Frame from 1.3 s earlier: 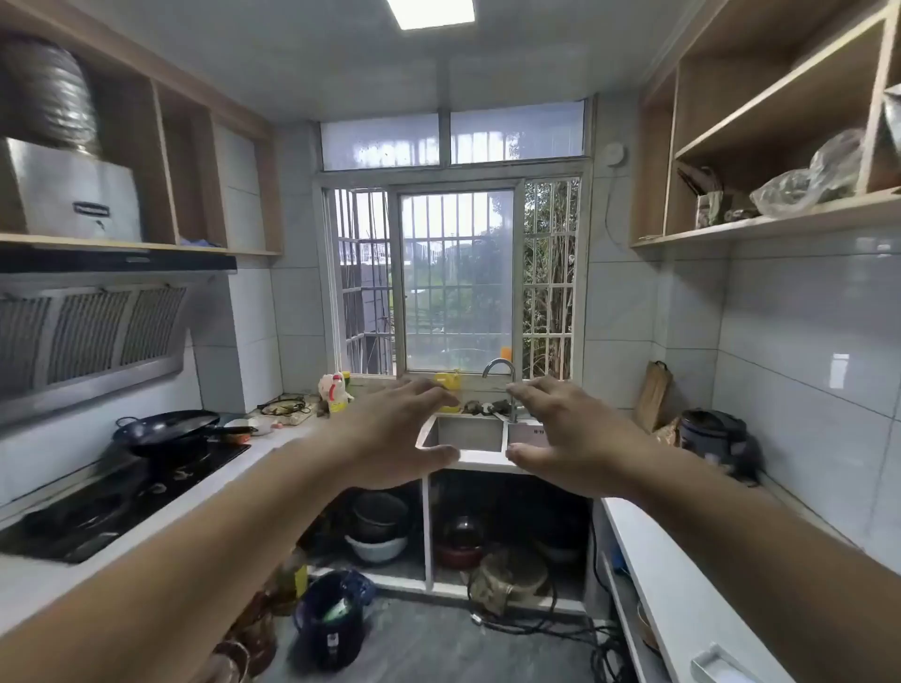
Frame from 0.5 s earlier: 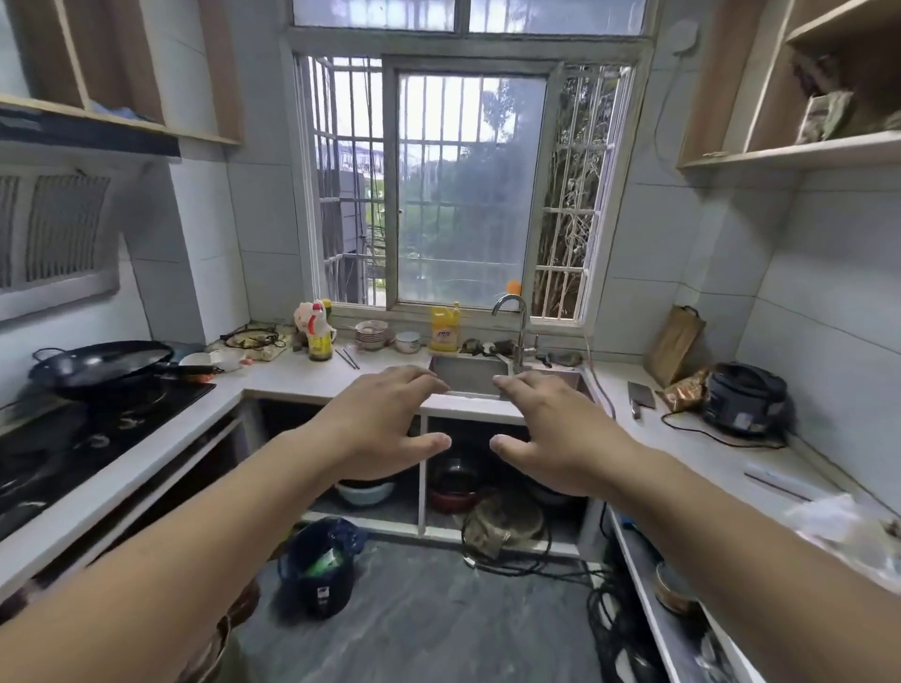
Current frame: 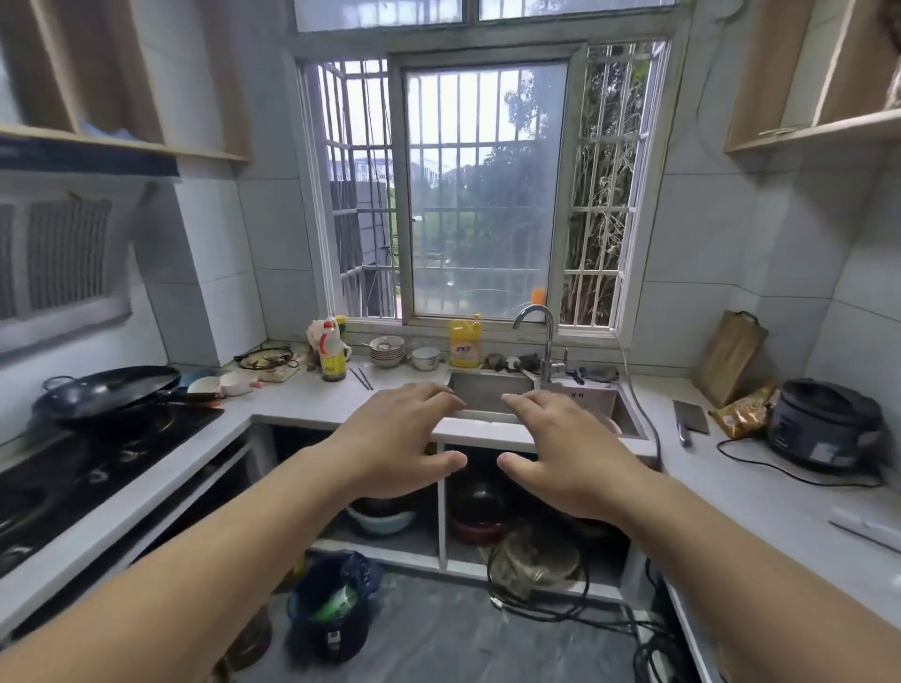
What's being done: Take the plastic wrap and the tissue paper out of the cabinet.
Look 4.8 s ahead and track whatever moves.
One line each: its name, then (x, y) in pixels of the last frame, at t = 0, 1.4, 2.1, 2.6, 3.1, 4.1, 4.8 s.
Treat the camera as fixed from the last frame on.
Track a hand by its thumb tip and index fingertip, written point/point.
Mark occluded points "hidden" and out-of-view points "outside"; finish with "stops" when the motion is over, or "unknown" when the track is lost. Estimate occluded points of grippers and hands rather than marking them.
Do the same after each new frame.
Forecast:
left hand: (470, 453)/(467, 400) (90, 344)/(72, 304) outside outside unknown
right hand: (497, 449)/(502, 384) (116, 332)/(99, 288) outside outside outside outside unknown

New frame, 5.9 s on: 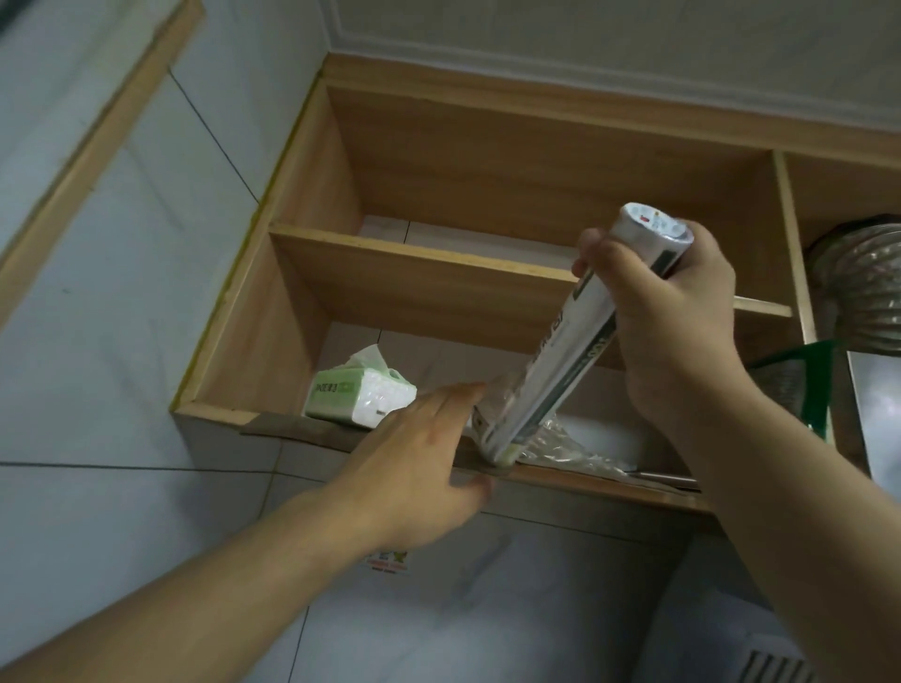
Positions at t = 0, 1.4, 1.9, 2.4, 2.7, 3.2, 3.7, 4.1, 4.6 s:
long white plastic wrap roll with green label: (577, 338) (600, 633) (557, 573) (510, 544) (483, 538) (463, 558) outside hidden hidden
green and white tissue pack: (359, 394) (359, 394) (359, 394) (376, 398) (379, 398) (378, 378) (468, 511) outside hidden
left hand: (501, 474)/(499, 374) (541, 646)/(515, 536) (443, 484)/(452, 400) (355, 415)/(391, 357) (351, 422)/(395, 372) (342, 420)/(384, 361) (406, 598)/(451, 519) outside unknown
right hand: (586, 233)/(619, 230) (581, 540)/(569, 501) (535, 478)/(531, 451) (481, 432)/(497, 425) (471, 426)/(474, 420) (459, 457)/(470, 441) (587, 573)/(587, 534) unknown

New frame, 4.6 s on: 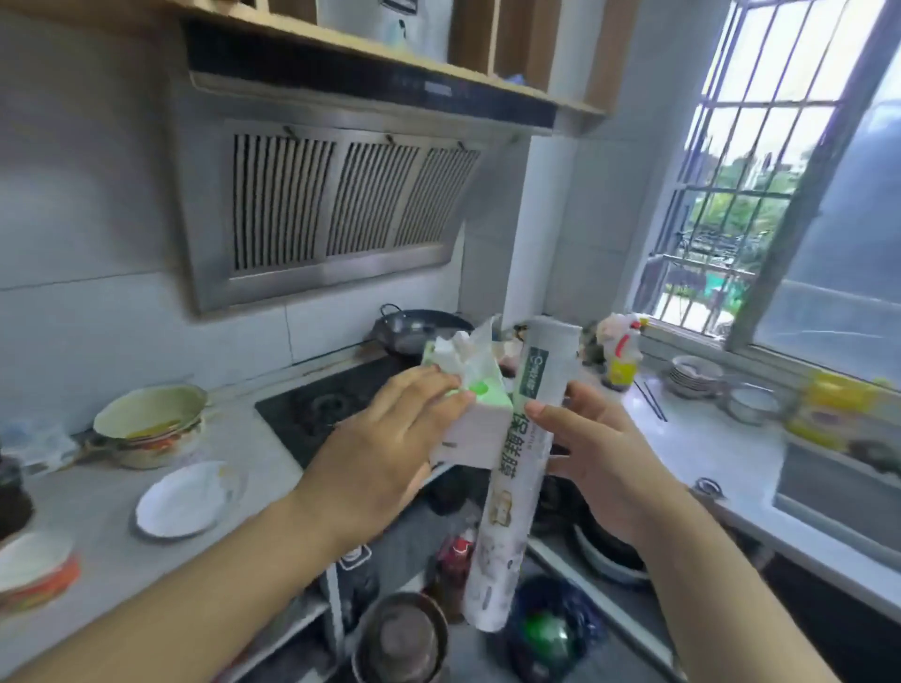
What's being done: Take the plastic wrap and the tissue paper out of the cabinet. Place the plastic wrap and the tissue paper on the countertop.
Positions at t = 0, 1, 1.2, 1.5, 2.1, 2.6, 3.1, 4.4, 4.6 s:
long white plastic wrap roll with green label: (517, 472) outside outside hidden hidden hidden hidden hidden hidden
green and white tissue pack: (467, 401) outside outside outside hidden hidden hidden hidden hidden
left hand: (411, 459)/(461, 397) outside outside outside unknown
right hand: (529, 408)/(517, 383) outside outside unknown

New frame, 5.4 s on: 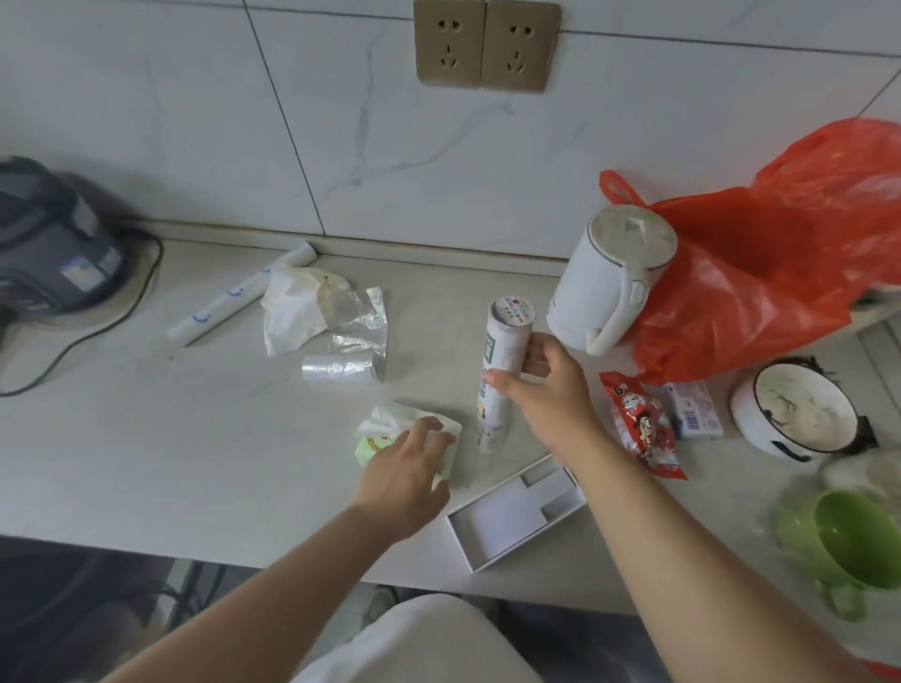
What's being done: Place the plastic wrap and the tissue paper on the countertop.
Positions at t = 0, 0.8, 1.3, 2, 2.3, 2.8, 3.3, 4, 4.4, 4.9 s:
long white plastic wrap roll with green label: (500, 372) (389, 303) (309, 366) (325, 356) (378, 320) (455, 247) (468, 250) (464, 267) (456, 259) (476, 242)
green and white tissue pack: (405, 441) (400, 445) (382, 440) (394, 436) (461, 390) (510, 362) (507, 358) (515, 356) stops
left hand: (442, 483)/(447, 441) (396, 343)/(371, 310) (311, 408)/(289, 377) (325, 398)/(301, 365) (385, 350)/(360, 319) (464, 270)/(442, 244) (470, 268)/(466, 234) (464, 276)/(486, 258) (459, 272)/(483, 253) (475, 257)/(503, 245)
right hand: (488, 374)/(508, 347) (418, 340)/(445, 293) (389, 476)/(393, 419) (412, 471)/(400, 420) (472, 427)/(465, 378) (517, 396)/(509, 351) (515, 388)/(507, 348) (520, 385)/(516, 340) (522, 382)/(518, 335) (527, 377)/(518, 330)

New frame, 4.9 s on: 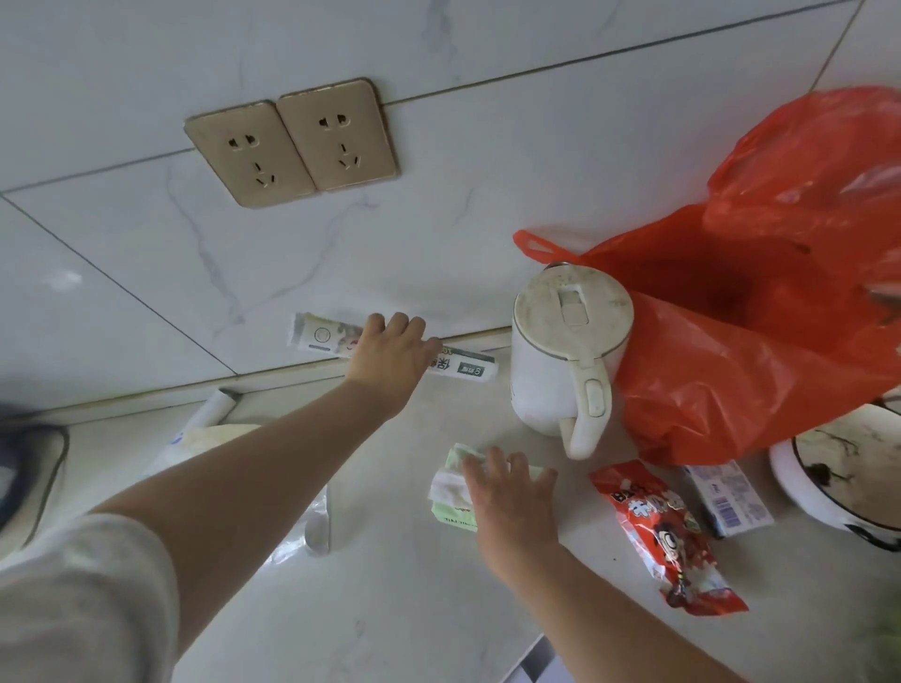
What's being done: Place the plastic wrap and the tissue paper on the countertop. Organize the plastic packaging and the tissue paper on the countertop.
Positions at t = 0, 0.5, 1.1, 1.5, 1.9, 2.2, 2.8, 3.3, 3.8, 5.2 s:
long white plastic wrap roll with green label: (394, 349) (413, 371) (424, 368) stops
green and white tissue pack: (476, 490) (474, 492) (476, 494) (480, 492) (464, 420) (465, 420) (463, 397) stops
left hand: (395, 373)/(425, 346) (425, 386)/(433, 359) (427, 401)/(438, 361) (378, 473)/(391, 428) (343, 613)/(341, 558) (327, 668)/(326, 607) outside/(323, 639) outside outside outside
right hand: (498, 513)/(471, 452) (494, 512)/(469, 455) (497, 510)/(473, 464) (498, 521)/(472, 470) (463, 448)/(433, 385) (460, 499)/(445, 474) (425, 569)/(425, 535) outside outside (232, 603)/(221, 548)

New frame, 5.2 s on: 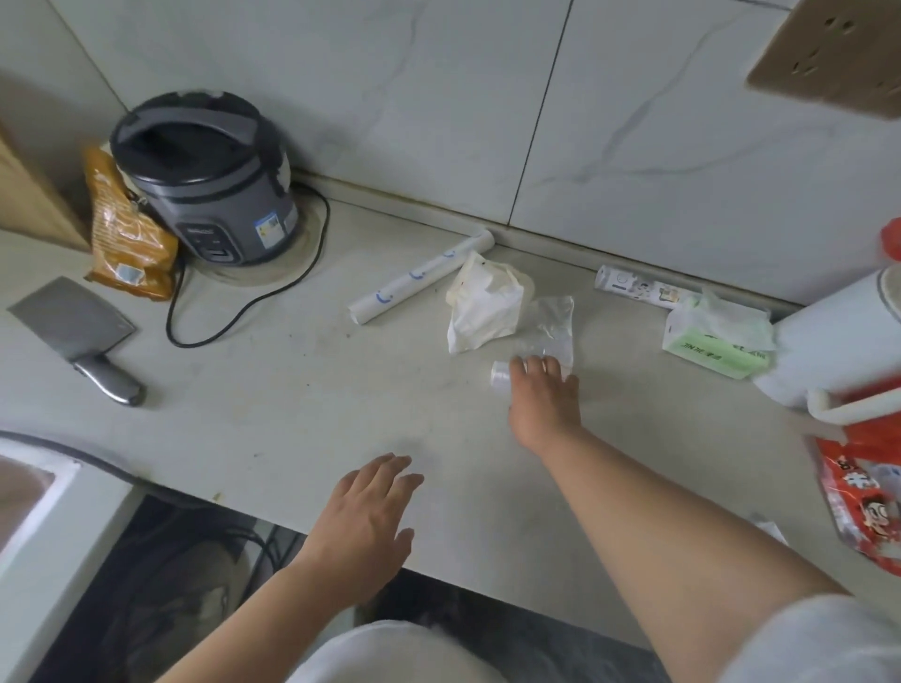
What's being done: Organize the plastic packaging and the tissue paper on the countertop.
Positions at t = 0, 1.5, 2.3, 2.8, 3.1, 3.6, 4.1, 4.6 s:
small roll of clear plastic bags: (529, 376) (445, 446) (399, 427) (390, 421) (399, 421) (408, 431) (420, 485) (414, 500)
left hand: (415, 521)/(422, 467) (469, 561)/(419, 417) (418, 486)/(351, 379) (417, 473)/(352, 373) (432, 479)/(361, 371) (443, 494)/(372, 384) (426, 550)/(423, 431) (402, 549)/(422, 459)
right hand: (524, 403)/(518, 359) (420, 454)/(442, 444) (442, 471)/(450, 430) (386, 510)/(419, 457) (434, 476)/(432, 484) (516, 506)/(497, 492) (547, 488)/(521, 472) (511, 537)/(495, 489)

